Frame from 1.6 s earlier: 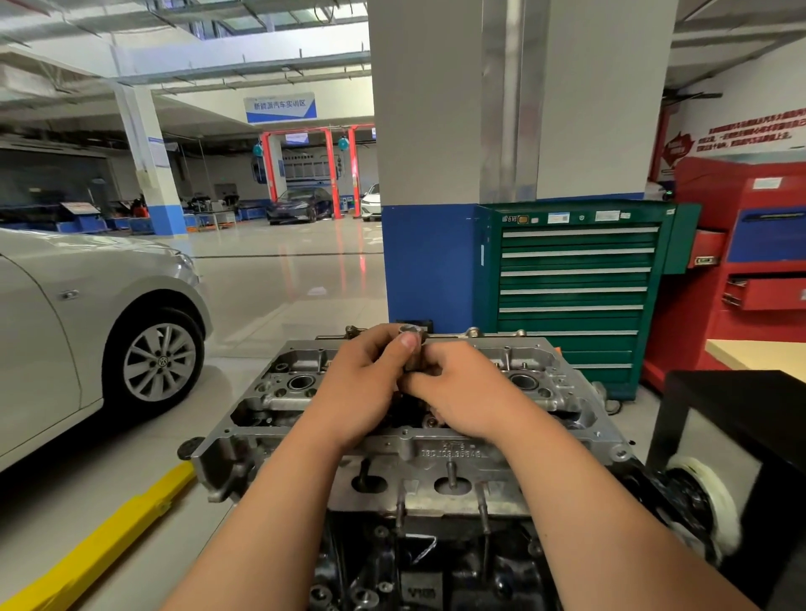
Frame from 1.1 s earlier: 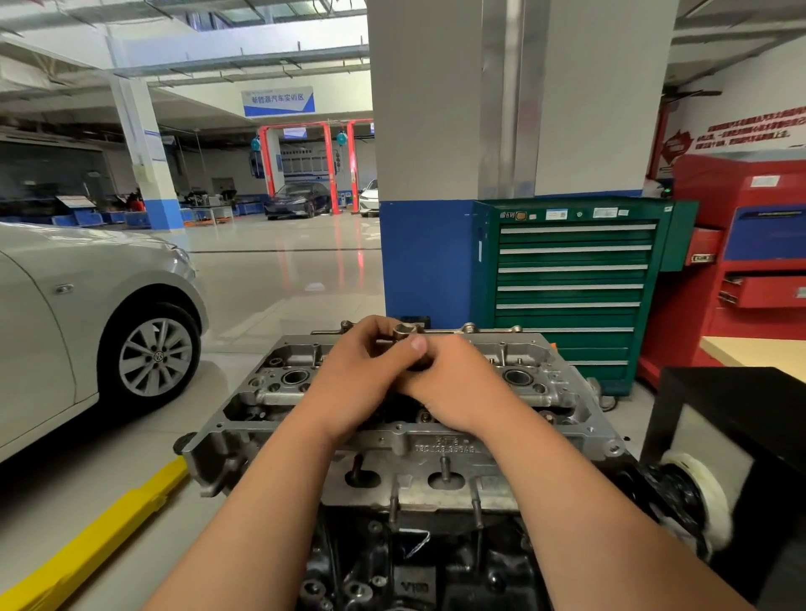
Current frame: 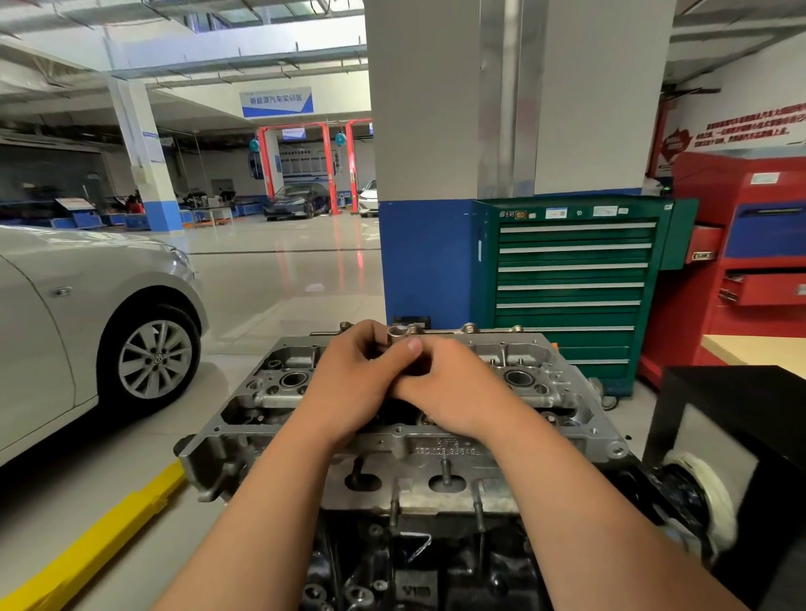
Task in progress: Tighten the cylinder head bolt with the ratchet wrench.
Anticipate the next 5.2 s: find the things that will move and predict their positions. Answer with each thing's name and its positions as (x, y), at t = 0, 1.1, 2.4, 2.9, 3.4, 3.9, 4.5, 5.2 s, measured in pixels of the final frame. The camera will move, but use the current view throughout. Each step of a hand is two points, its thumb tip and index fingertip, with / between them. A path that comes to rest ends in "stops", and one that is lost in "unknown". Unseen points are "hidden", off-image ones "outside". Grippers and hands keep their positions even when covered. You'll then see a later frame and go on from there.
left hand: (417, 338)/(404, 357) (412, 339)/(409, 316) (418, 340)/(412, 328) (420, 344)/(406, 345) (411, 340)/(417, 345) (407, 340)/(403, 305) (418, 343)/(412, 328) (410, 347)/(415, 346)
right hand: (390, 378)/(378, 370) (382, 381)/(392, 385) (386, 380)/(383, 380) (392, 378)/(381, 377) (391, 379)/(379, 376) (393, 387)/(381, 380) (384, 380)/(384, 385) (391, 386)/(378, 379)

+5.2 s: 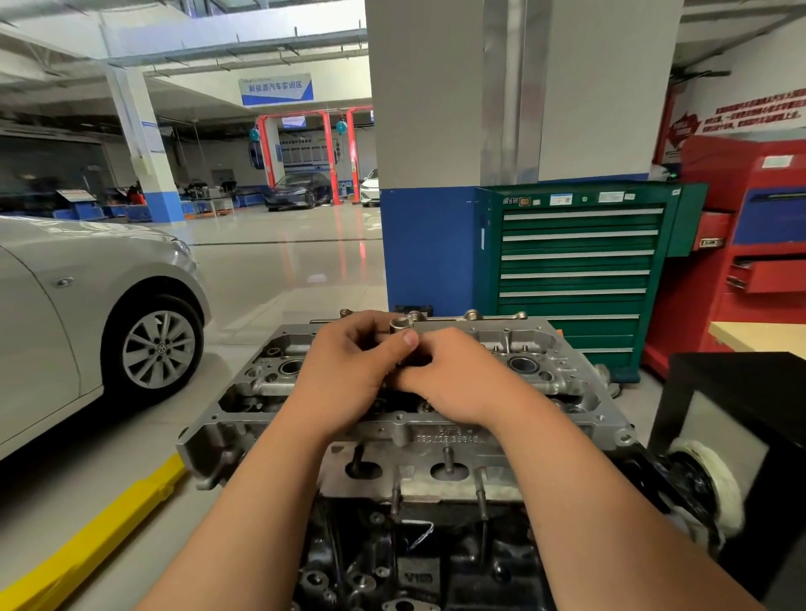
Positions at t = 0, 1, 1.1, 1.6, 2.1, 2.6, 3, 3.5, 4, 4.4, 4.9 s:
chrome socket with long black bit: (401, 343) (398, 339) (399, 338) (403, 349) (407, 360) (483, 331) (495, 349) (499, 323) (494, 325) (494, 332) (488, 328)
left hand: (411, 333)/(416, 332) (411, 328)/(396, 336) (412, 331)/(400, 337) (420, 275)/(416, 322) (435, 274)/(421, 322) (505, 209)/(504, 254) (530, 255)/(510, 299) (508, 300)/(503, 339) (501, 307)/(510, 326) (515, 323)/(491, 339) (515, 324)/(498, 337)
right hand: (391, 373)/(378, 366) (388, 371)/(376, 361) (389, 370)/(378, 364) (469, 326)/(453, 320) (467, 326)/(451, 323) (483, 320)/(470, 335) (478, 357)/(485, 377) (484, 360)/(479, 366) (484, 356)/(471, 356) (488, 359)/(474, 360) (483, 364)/(474, 365)

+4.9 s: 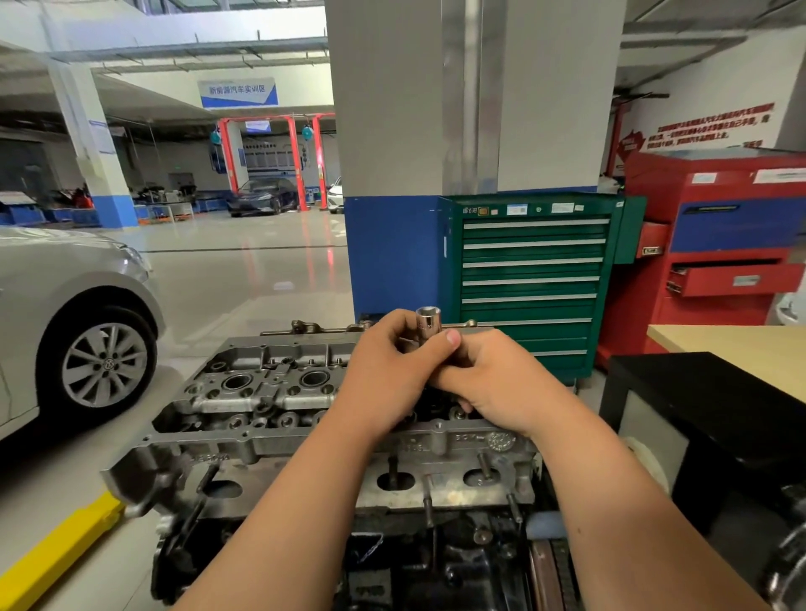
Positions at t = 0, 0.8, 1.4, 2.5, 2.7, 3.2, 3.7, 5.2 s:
chrome socket with long black bit: (429, 338) (437, 340) (433, 339) (433, 368) (433, 369) (435, 372) (437, 374) (445, 329)
left hand: (455, 333)/(439, 347) (447, 323)/(456, 326) (454, 324)/(437, 323) (465, 250)/(464, 307) (438, 279)/(450, 325) (463, 290)/(459, 332) (462, 293)/(446, 321) (466, 292)/(464, 326)
right hand: (426, 373)/(417, 375) (423, 361)/(412, 364) (415, 364)/(410, 355) (478, 347)/(460, 334) (478, 341)/(458, 333) (472, 339)/(455, 340) (475, 344)/(456, 339) (462, 335)/(453, 347)

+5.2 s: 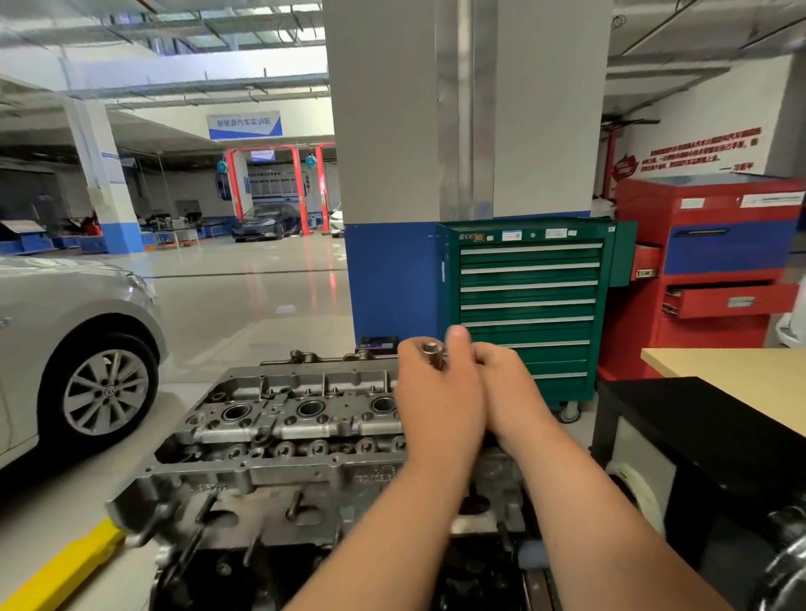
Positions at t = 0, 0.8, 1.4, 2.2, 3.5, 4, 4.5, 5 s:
chrome socket with long black bit: (433, 360) (429, 361) (425, 405) (421, 384) (419, 385) (418, 386) hidden hidden
left hand: (452, 326)/(451, 358) (461, 336)/(450, 348) (449, 351)/(430, 365) (438, 406)/(407, 375) (445, 424)/(398, 383) (439, 419)/(398, 386) (424, 414)/(399, 395) (421, 410)/(399, 397)
right hand: (451, 365)/(441, 377) (454, 366)/(448, 386) (459, 369)/(441, 372) (407, 338)/(395, 349) (380, 335)/(385, 354) (382, 325)/(386, 348) (405, 317)/(404, 361) (428, 313)/(404, 362)

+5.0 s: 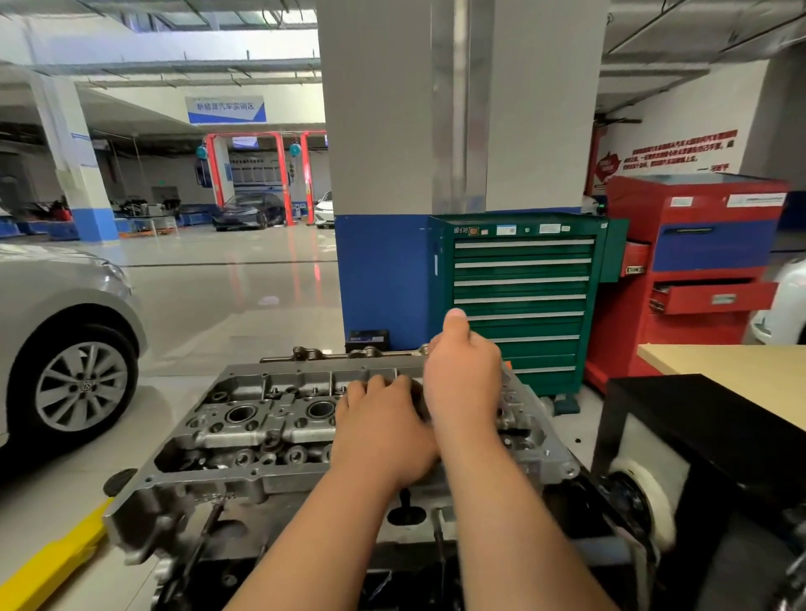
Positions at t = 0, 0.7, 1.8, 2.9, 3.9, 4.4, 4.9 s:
chrome socket with long black bit: hidden hidden (447, 378) (448, 392) (450, 395) (447, 405) (451, 363)
left hand: (439, 411)/(413, 397) (427, 411)/(411, 397) (457, 422)/(404, 393) (406, 365)/(417, 361) (466, 327)/(453, 349) (470, 338)/(464, 360) (494, 352)/(487, 359)
right hand: (448, 310)/(425, 362) (452, 315)/(429, 362) (409, 321)/(434, 358) (415, 342)/(407, 360) (470, 339)/(474, 369) (474, 364)/(469, 377) (466, 371)/(473, 383)

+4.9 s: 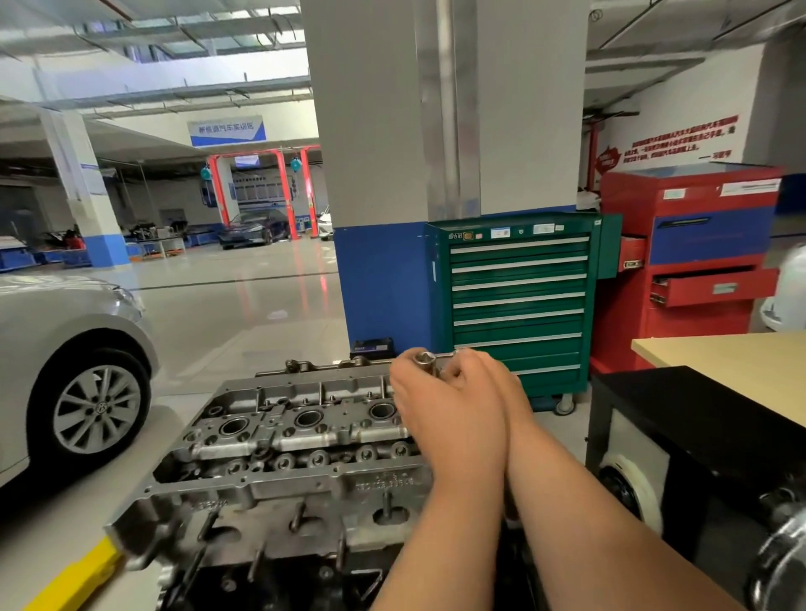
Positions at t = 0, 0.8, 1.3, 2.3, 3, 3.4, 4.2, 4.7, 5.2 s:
chrome socket with long black bit: (426, 368) (419, 394) (419, 399) (418, 410) (415, 403) (413, 398) hidden hidden (425, 409)
left hand: (463, 355)/(457, 363) (384, 358)/(369, 365) (365, 400)/(349, 406) (370, 413)/(354, 415) (354, 409)/(345, 414) (356, 410)/(346, 417) (356, 409)/(346, 415) (356, 408)/(344, 408) (439, 340)/(430, 366)
right hand: (446, 374)/(452, 385) (417, 313)/(406, 350) (411, 334)/(400, 375) (375, 336)/(378, 362) (390, 324)/(398, 370) (372, 348)/(383, 374) (411, 317)/(401, 368) (419, 313)/(395, 373) (467, 330)/(472, 370)

